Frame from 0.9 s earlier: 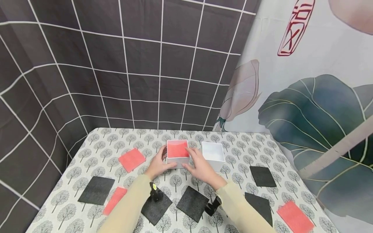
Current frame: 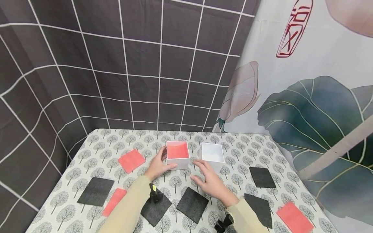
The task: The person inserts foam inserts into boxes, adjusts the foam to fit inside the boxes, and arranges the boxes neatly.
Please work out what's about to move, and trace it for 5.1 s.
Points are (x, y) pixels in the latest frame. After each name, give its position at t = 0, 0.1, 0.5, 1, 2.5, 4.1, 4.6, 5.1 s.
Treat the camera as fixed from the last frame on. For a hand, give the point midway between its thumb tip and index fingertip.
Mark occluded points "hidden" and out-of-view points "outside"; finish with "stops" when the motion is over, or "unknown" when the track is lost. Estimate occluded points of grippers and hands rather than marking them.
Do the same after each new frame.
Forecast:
red foam square: (295, 218) (295, 218) (295, 218) (295, 218) (295, 218) (289, 214) stops
right hand: (194, 170) (195, 170) (201, 174) (207, 178) (266, 187) (295, 220) unknown

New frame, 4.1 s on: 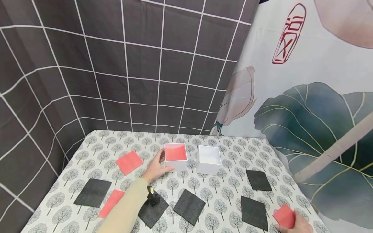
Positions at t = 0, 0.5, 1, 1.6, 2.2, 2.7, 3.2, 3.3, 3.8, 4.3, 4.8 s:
red foam square: (284, 216) (284, 216) (284, 215) (280, 209) (269, 201) (256, 196) (249, 193) (247, 192) (239, 185) (227, 180) (216, 175)

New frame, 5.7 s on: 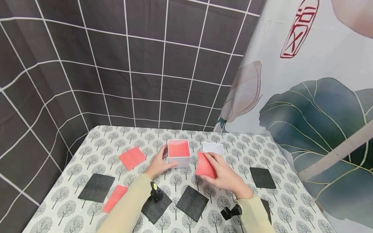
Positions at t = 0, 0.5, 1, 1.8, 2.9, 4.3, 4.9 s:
red foam square: (205, 166) (197, 162) (190, 155) (182, 149) (176, 148) stops
right hand: (204, 165) (196, 161) (189, 154) (182, 149) (174, 148) (173, 154) (176, 157)

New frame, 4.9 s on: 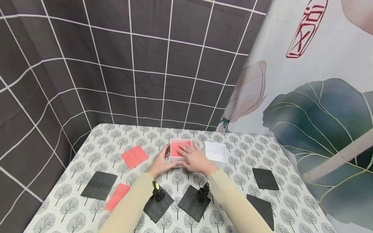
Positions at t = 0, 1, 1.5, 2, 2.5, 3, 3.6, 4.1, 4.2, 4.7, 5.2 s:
left hand: (177, 153) (177, 153) (177, 153) (176, 152) (173, 144) (200, 142) (214, 153) (212, 155) stops
right hand: (178, 157) (182, 160) (185, 161) (193, 169) (202, 180) (217, 187) (248, 194) (254, 206) (255, 207) (255, 210) (255, 205)

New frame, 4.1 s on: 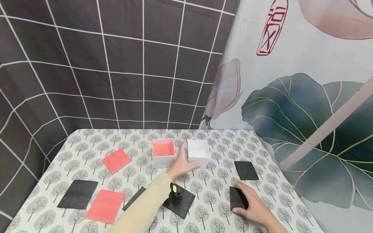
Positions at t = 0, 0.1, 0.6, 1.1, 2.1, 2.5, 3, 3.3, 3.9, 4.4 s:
black foam square: (238, 199) (238, 199) (239, 197) (239, 194) (235, 187) (230, 179) (222, 168) (219, 165) (209, 156) (202, 151)
right hand: (237, 197) (237, 198) (238, 200) (237, 196) (235, 186) (231, 180) (224, 169) (220, 166) (211, 157) (204, 152)

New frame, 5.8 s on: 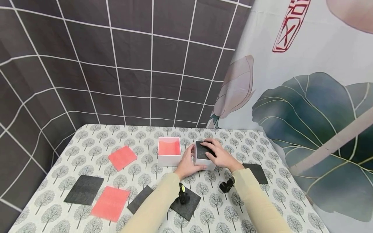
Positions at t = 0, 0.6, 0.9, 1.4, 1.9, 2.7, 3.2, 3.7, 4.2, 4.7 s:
right hand: (206, 149) (204, 151) (206, 150) (218, 149) (215, 151) (213, 152) (214, 151) (218, 152) (228, 155) (245, 163)

